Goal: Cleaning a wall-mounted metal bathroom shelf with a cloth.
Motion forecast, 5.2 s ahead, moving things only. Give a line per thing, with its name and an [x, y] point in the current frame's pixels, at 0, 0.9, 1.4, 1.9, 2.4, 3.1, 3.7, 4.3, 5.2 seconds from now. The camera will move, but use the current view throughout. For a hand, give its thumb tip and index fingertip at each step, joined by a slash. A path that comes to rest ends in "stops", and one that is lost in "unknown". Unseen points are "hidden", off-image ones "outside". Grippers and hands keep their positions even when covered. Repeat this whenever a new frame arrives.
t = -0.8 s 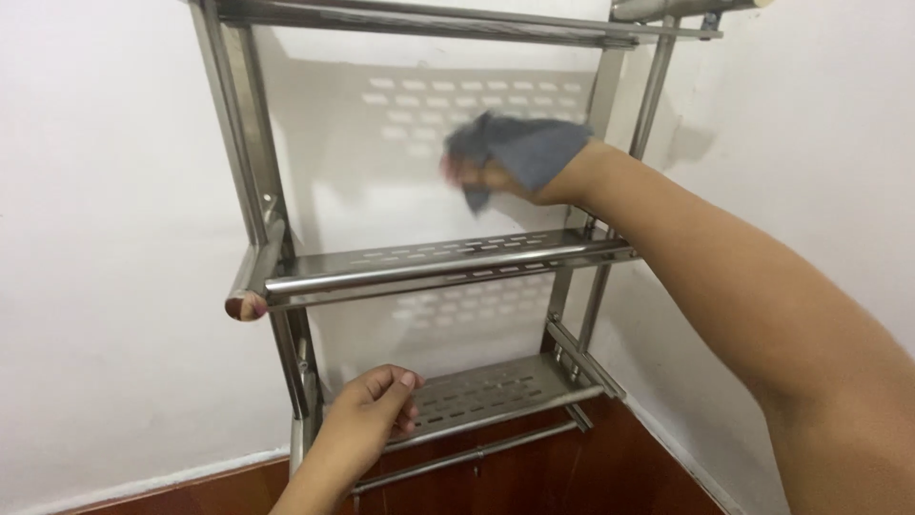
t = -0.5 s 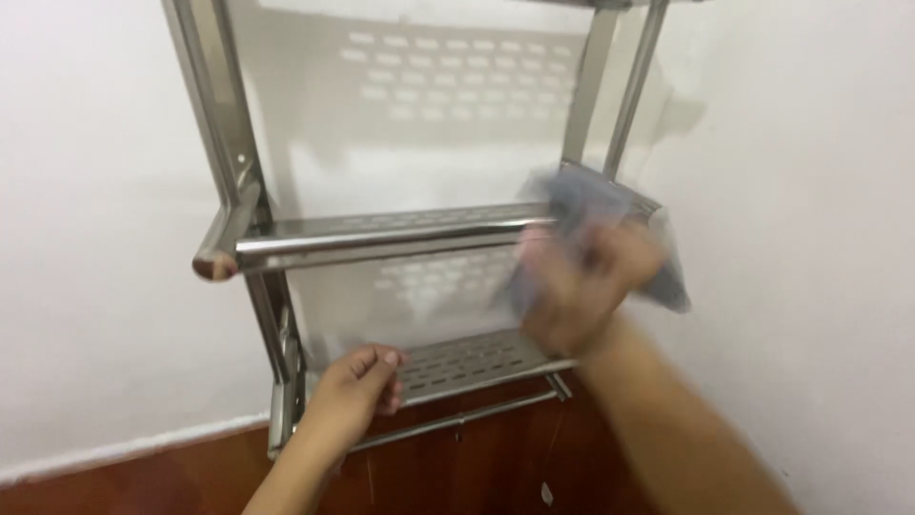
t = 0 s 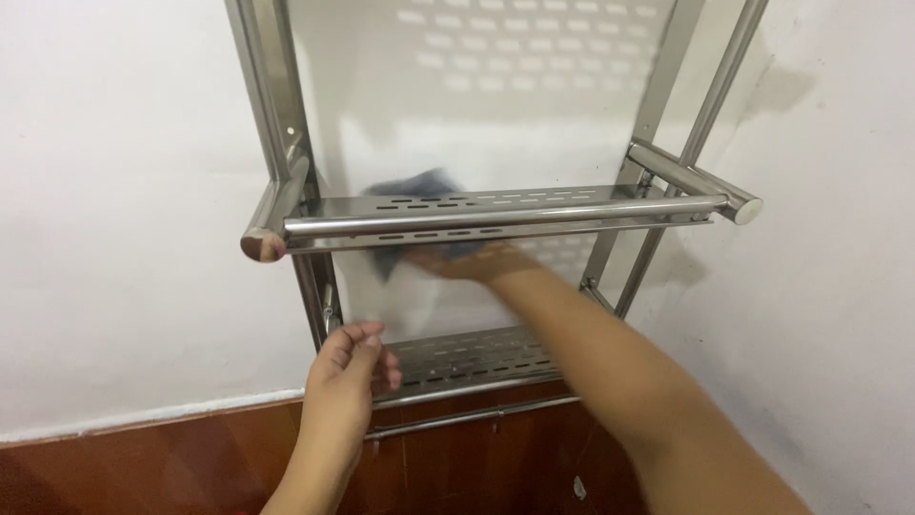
gray cleaning cloth: [422, 215] [390, 333] [539, 324] [451, 384] [537, 378] [608, 342] [690, 204] [651, 209] outside
left hand: [371, 338]/[383, 330] [359, 376]/[375, 370] [357, 413]/[374, 408] [354, 445]/[359, 433] [404, 428]/[412, 419] [471, 391]/[468, 377] [465, 345]/[458, 321] [437, 293]/[430, 268] [324, 275]/[321, 251]
right hand: [389, 256]/[392, 232] [379, 360]/[344, 332] [533, 327]/[536, 320] [436, 396]/[430, 385] [523, 376]/[507, 367] [619, 377]/[600, 343] [613, 194]/[627, 193] [602, 222]/[587, 198] outside

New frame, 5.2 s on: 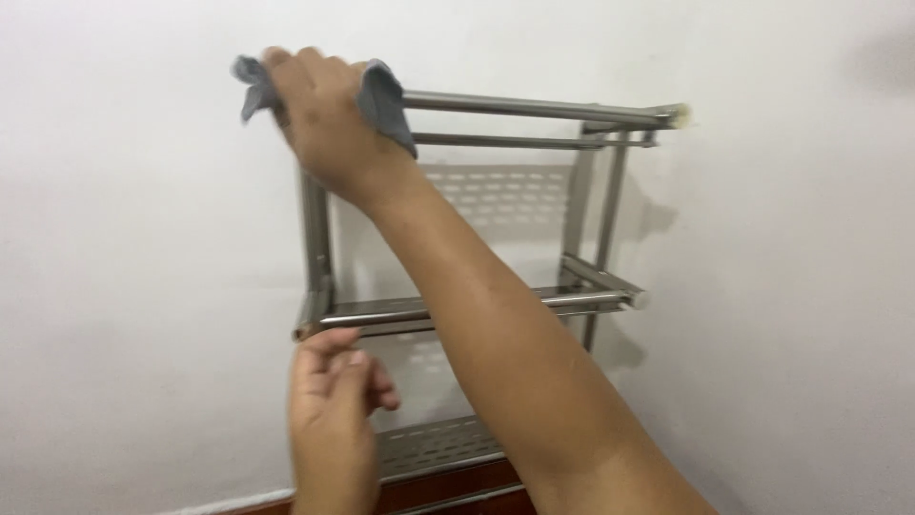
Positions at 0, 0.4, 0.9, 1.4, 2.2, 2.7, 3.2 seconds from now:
gray cleaning cloth: [336, 100] [631, 146] [721, 504] [863, 429] [751, 315] [658, 412] hidden
left hand: [363, 355]/[360, 337] [429, 356]/[427, 341] [576, 440]/[578, 428] [644, 452]/[652, 452] [641, 458]/[650, 459] [643, 473]/[651, 472] [715, 477]/[722, 476]
right hand: [279, 95]/[272, 61] [594, 118]/[584, 100] [760, 436]/[720, 438] [872, 452]/[871, 410] [716, 361]/[720, 344] [658, 426]/[627, 392] unknown

